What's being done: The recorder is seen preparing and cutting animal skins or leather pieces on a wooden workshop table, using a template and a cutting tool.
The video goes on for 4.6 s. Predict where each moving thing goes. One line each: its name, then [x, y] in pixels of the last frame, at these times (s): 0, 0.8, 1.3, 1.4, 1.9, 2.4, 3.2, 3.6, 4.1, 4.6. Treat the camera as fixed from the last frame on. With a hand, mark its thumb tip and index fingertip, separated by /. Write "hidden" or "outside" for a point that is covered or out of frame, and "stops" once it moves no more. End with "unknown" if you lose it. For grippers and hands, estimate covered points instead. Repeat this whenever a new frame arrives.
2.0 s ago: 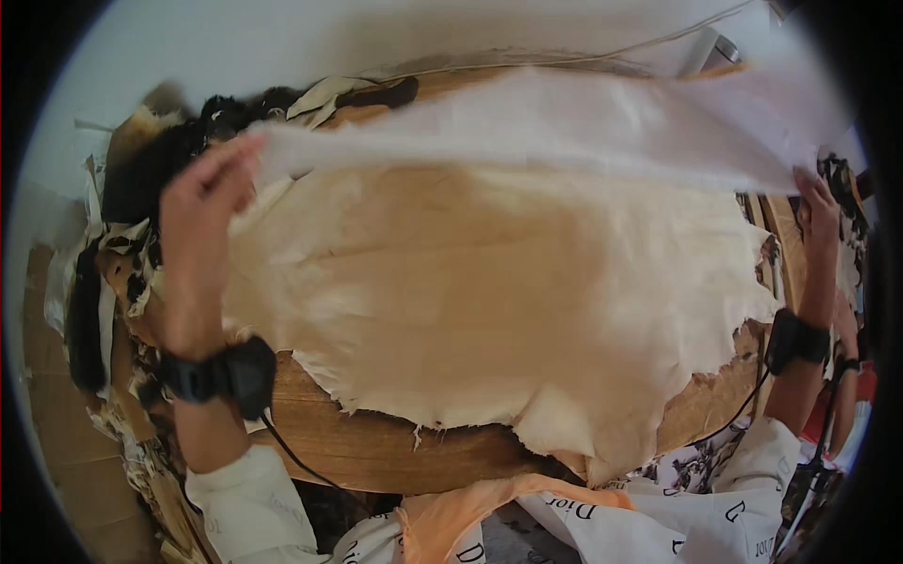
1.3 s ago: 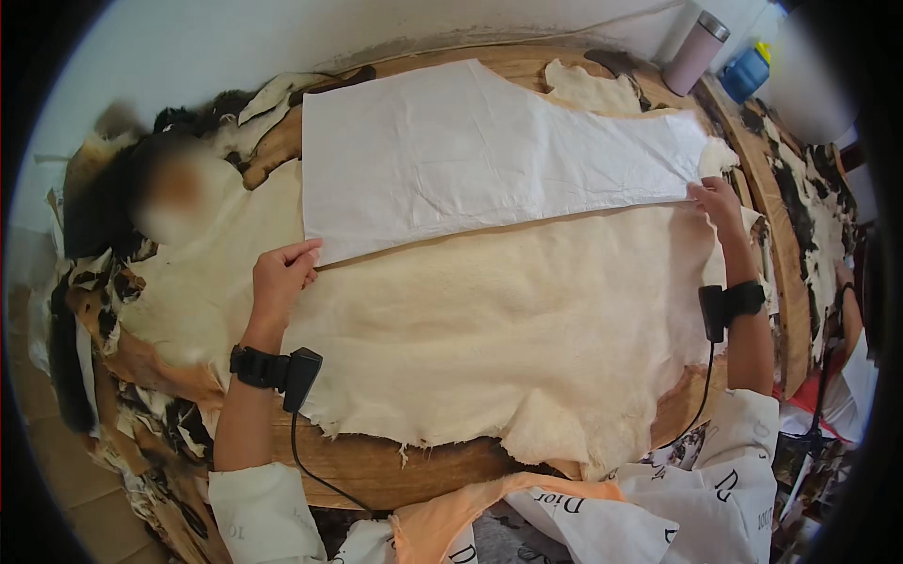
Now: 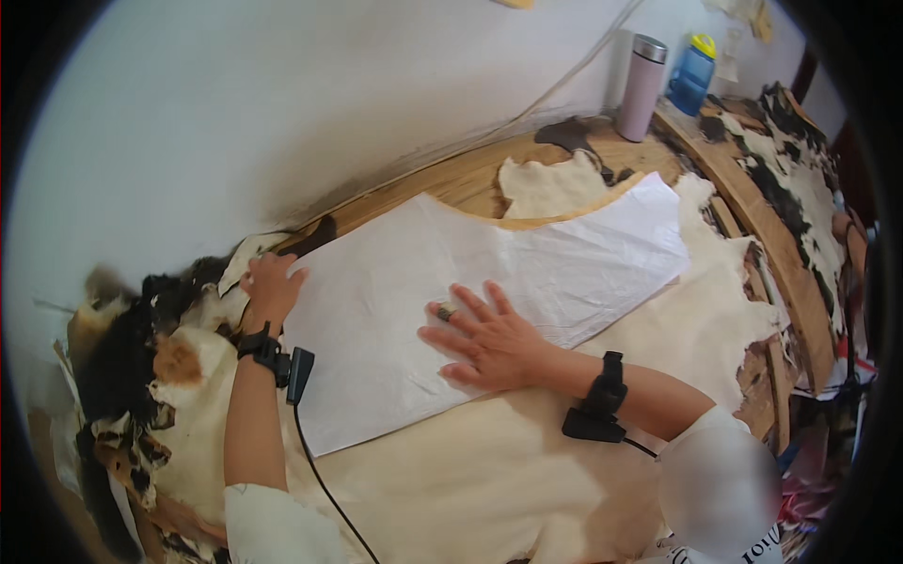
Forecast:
tan and white paper pattern template: [473, 289] [482, 265] [474, 302] [452, 382] [491, 405] [492, 366] [508, 346] stops
dark axe-shaped iron blade: [319, 234] [319, 234] [319, 234] [319, 234] [319, 234] [319, 234] [319, 234] [280, 251] [499, 387] [489, 384]
left hand: [299, 272]/[293, 262] [279, 367]/[279, 360] outside outside outside [238, 321]/[240, 316] [266, 270]/[264, 254] [239, 288]/[236, 283] [410, 405]/[409, 382] [401, 442]/[360, 373]
right hand: [449, 367]/[430, 327] [441, 345]/[429, 315] [765, 315]/[764, 290] [795, 329]/[792, 307] [587, 355]/[571, 319] [563, 381]/[553, 335] [551, 388]/[539, 345] [556, 390]/[543, 349] [573, 364]/[559, 325] [603, 173]/[601, 174]

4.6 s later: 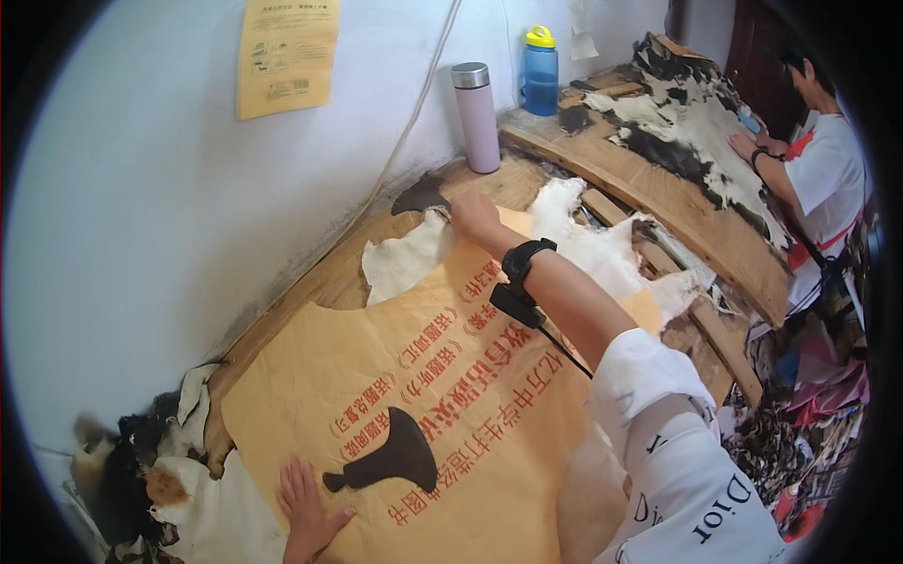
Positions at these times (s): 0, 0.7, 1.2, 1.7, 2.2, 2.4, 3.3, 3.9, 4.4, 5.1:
dark axe-shaped iron blade: [422, 197] [397, 230] [464, 364] stops
silver-handled cutting knife: hidden hidden hidden hidden hidden hidden hidden [685, 145] [709, 327] [792, 381]
long flat wooden stick: [691, 303] [691, 303] [691, 303] [691, 303] [691, 303] [691, 303] [691, 303] [691, 303] [715, 334] [828, 355]
left hand: [355, 515]/[302, 468] [350, 518]/[300, 470] [327, 502]/[296, 460] [323, 493]/[295, 463] [333, 495]/[297, 467] [333, 496]/[300, 466] [333, 499]/[299, 465] [325, 497]/[295, 463] [319, 488]/[290, 457] [331, 469]/[298, 437]
right hand: [457, 220]/[457, 221] [496, 247]/[499, 238] [579, 347]/[581, 344] [594, 228]/[588, 229] [565, 224]/[563, 220] [562, 213]/[564, 205] [573, 195]/[575, 190] [677, 154]/[680, 151] [704, 341]/[709, 332] [781, 387]/[796, 371]

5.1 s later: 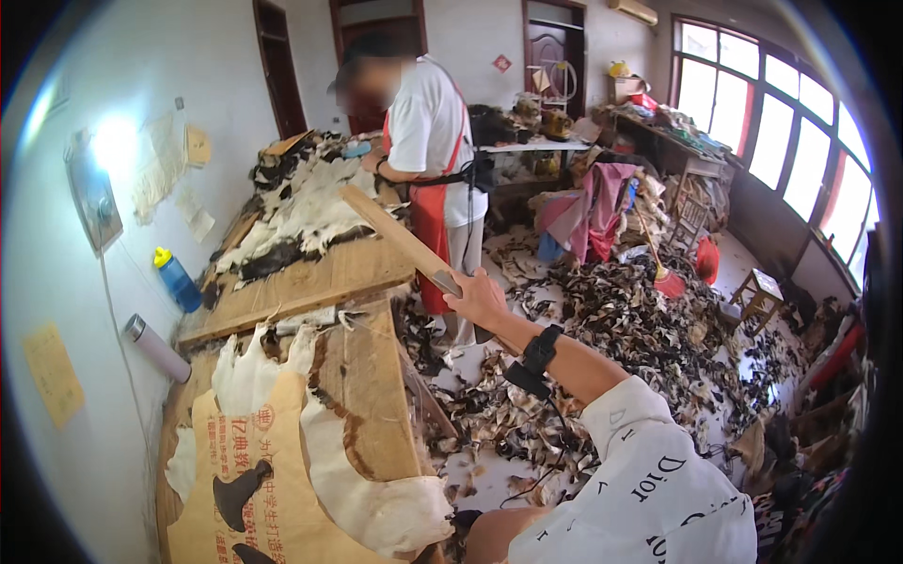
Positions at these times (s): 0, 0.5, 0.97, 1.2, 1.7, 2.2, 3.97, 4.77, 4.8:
silver-handled cutting knife: [451, 286] [354, 499] [298, 424] [327, 477] [348, 466] [376, 365] [355, 487] [296, 389] [293, 387]
long flat wooden stick: [416, 252] [360, 535] [379, 408] [379, 408] [379, 408] [359, 439] [236, 561] [232, 406] [231, 410]
right hand: [444, 302]/[450, 277] [375, 495]/[347, 494] [307, 453]/[308, 458] [320, 501]/[318, 503] [341, 477]/[344, 475] [361, 392]/[361, 393] [370, 475]/[336, 485] [306, 393]/[294, 385] [304, 392]/[293, 385]

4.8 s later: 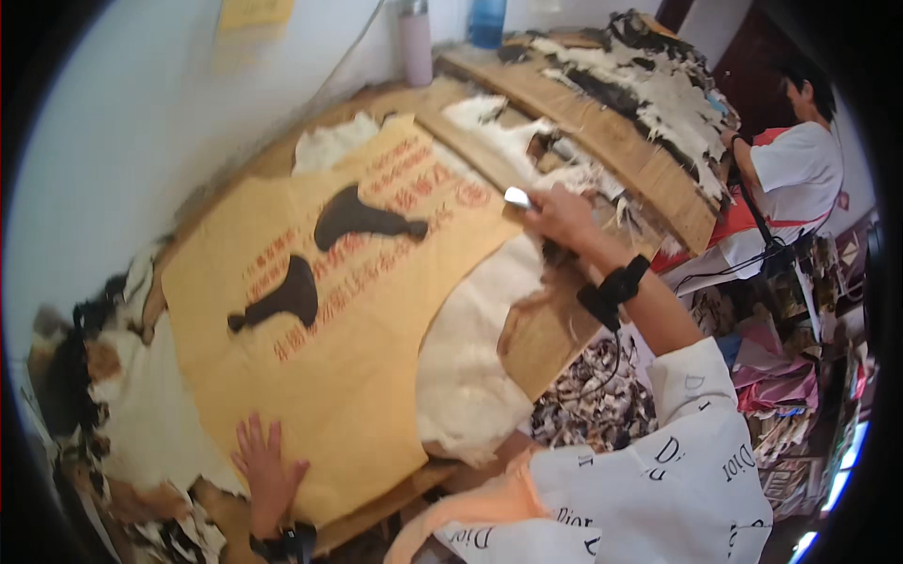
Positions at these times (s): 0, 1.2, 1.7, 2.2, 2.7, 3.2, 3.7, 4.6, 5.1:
tan and white paper pattern template: [327, 296] [296, 336] [313, 321] [289, 332] [294, 338] [275, 355] [279, 354] [295, 339] [295, 339]
silver-handled cutting knife: [522, 199] [526, 197] [528, 196] [440, 259] [405, 304] [340, 361] [293, 362] [278, 356] [496, 334]
long flat wooden stick: [484, 164] [478, 173] [485, 169] [323, 228] [288, 272] [236, 343] [247, 355] [259, 363] [289, 374]
left hand: [308, 467]/[276, 428] [200, 510]/[202, 478] [254, 506]/[257, 515] [203, 381]/[212, 392] [218, 388]/[218, 398] [209, 398]/[211, 412] [208, 399]/[208, 414] [223, 397]/[210, 368] [249, 505]/[250, 480]
right hand: [528, 215]/[523, 196] [531, 210]/[528, 191] [535, 215]/[533, 192] [448, 274]/[430, 239] [417, 317]/[396, 284] [359, 377]/[330, 349] [303, 379]/[286, 350] [291, 374]/[294, 354] [489, 355]/[500, 335]

